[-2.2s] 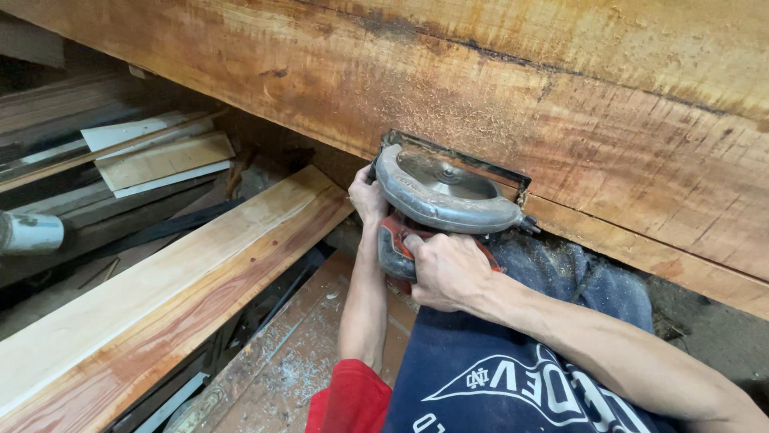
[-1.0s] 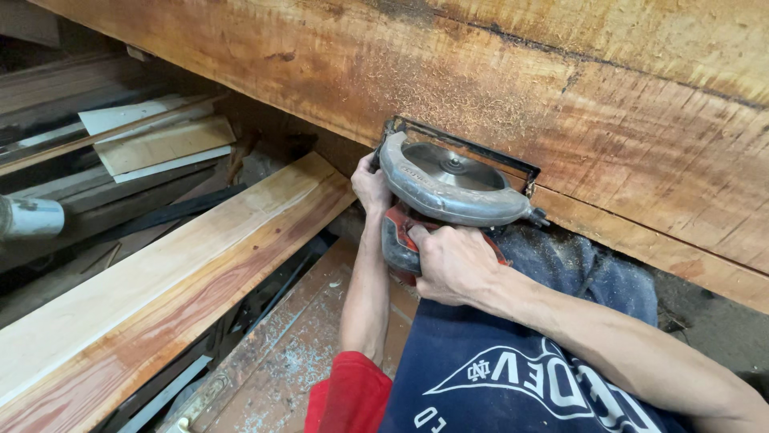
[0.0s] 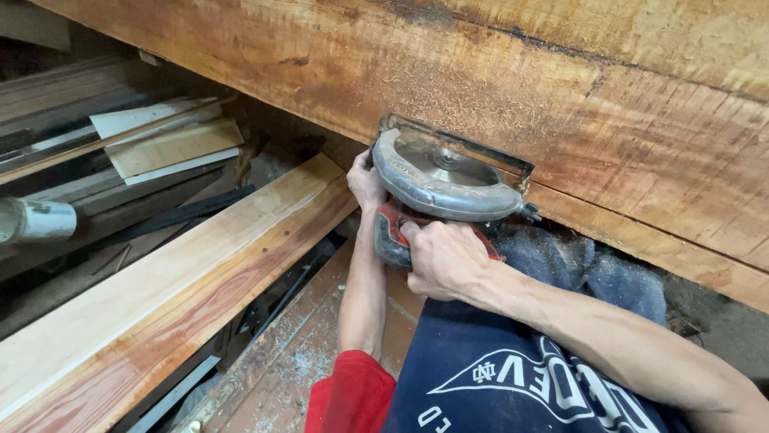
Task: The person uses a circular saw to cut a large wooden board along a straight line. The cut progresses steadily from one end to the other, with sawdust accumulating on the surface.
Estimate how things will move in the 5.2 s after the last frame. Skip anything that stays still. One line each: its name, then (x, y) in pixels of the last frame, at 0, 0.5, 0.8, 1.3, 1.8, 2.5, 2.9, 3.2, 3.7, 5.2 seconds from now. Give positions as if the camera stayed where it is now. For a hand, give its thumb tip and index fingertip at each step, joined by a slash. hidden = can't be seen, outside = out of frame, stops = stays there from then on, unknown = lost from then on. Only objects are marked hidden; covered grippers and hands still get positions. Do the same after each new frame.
grey and red circular saw: (445, 197) (443, 196) (443, 197) (451, 209) (453, 208) (455, 204) (455, 209) (475, 175) (477, 160) (492, 240)
left hand: (383, 156)/(374, 150) (381, 155)/(375, 148) (380, 156)/(373, 149) (388, 159)/(378, 153) (387, 164)/(379, 157) (390, 159)/(381, 154) (388, 165)/(380, 158) (417, 139)/(408, 134) (422, 122)/(414, 120) (421, 185)/(417, 182)
right hand: (426, 268)/(412, 235) (423, 265)/(408, 232) (420, 262)/(409, 233) (430, 282)/(418, 245) (436, 287)/(423, 252) (441, 279)/(426, 245) (438, 291)/(424, 254) (461, 261)/(449, 221) (458, 239)/(451, 205) (485, 325)/(465, 281)

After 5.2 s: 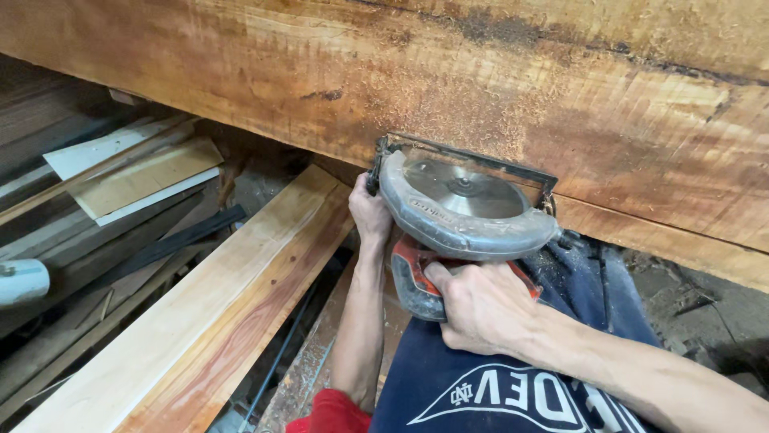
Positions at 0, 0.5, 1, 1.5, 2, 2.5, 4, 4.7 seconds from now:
grey and red circular saw: (461, 230) (462, 226) (449, 223) (438, 220) (422, 220) (420, 221) (431, 216) (434, 216)
left hand: (388, 179)/(384, 176) (387, 179)/(381, 171) (378, 183)/(375, 174) (370, 181)/(365, 175) (358, 180)/(354, 174) (359, 181)/(356, 175) (367, 180)/(362, 171) (367, 181)/(363, 172)
right hand: (459, 318)/(435, 274) (455, 316)/(432, 268) (448, 313)/(431, 276) (437, 306)/(421, 272) (415, 304)/(402, 273) (405, 301)/(396, 268) (412, 293)/(403, 261) (411, 294)/(406, 264)

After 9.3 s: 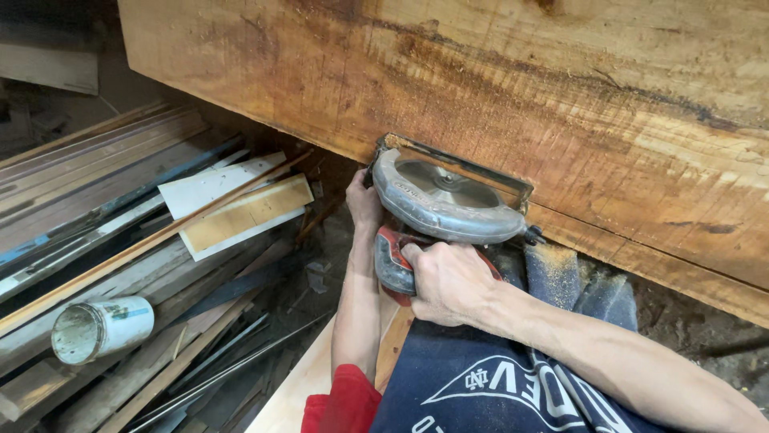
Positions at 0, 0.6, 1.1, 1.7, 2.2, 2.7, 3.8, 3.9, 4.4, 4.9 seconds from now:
grey and red circular saw: (443, 218) (442, 220) (443, 219) (441, 218) (443, 214) (442, 212) (437, 215) (437, 216) (430, 210) (437, 215)
right hand: (419, 293)/(415, 263) (415, 294)/(412, 264) (422, 299)/(412, 260) (413, 294)/(412, 262) (413, 284)/(414, 254) (406, 282)/(411, 255) (406, 281)/(413, 254) (410, 283)/(414, 255) (414, 288)/(414, 261) (397, 286)/(417, 261)

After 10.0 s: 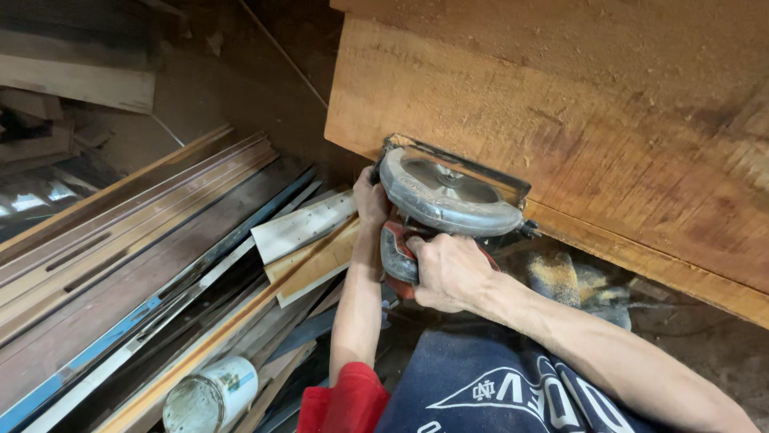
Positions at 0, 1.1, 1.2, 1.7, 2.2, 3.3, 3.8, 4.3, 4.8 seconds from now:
grey and red circular saw: (446, 213) (446, 212) (447, 214) (447, 212) (444, 210) (442, 211) (446, 210) (429, 203) (430, 198)
left hand: (385, 178)/(387, 168) (387, 181)/(387, 170) (384, 181)/(386, 169) (390, 173)/(385, 162) (382, 180)/(372, 167) (381, 183)/(368, 167) (387, 179)/(373, 166) (372, 171)/(359, 167) (373, 171)/(359, 165)
right hand: (397, 284)/(414, 252) (402, 283)/(417, 252) (418, 280)/(413, 248) (391, 284)/(414, 251) (398, 283)/(416, 252) (400, 280)/(416, 257) (409, 280)/(418, 249) (406, 269)/(416, 247) (406, 271)/(417, 245)

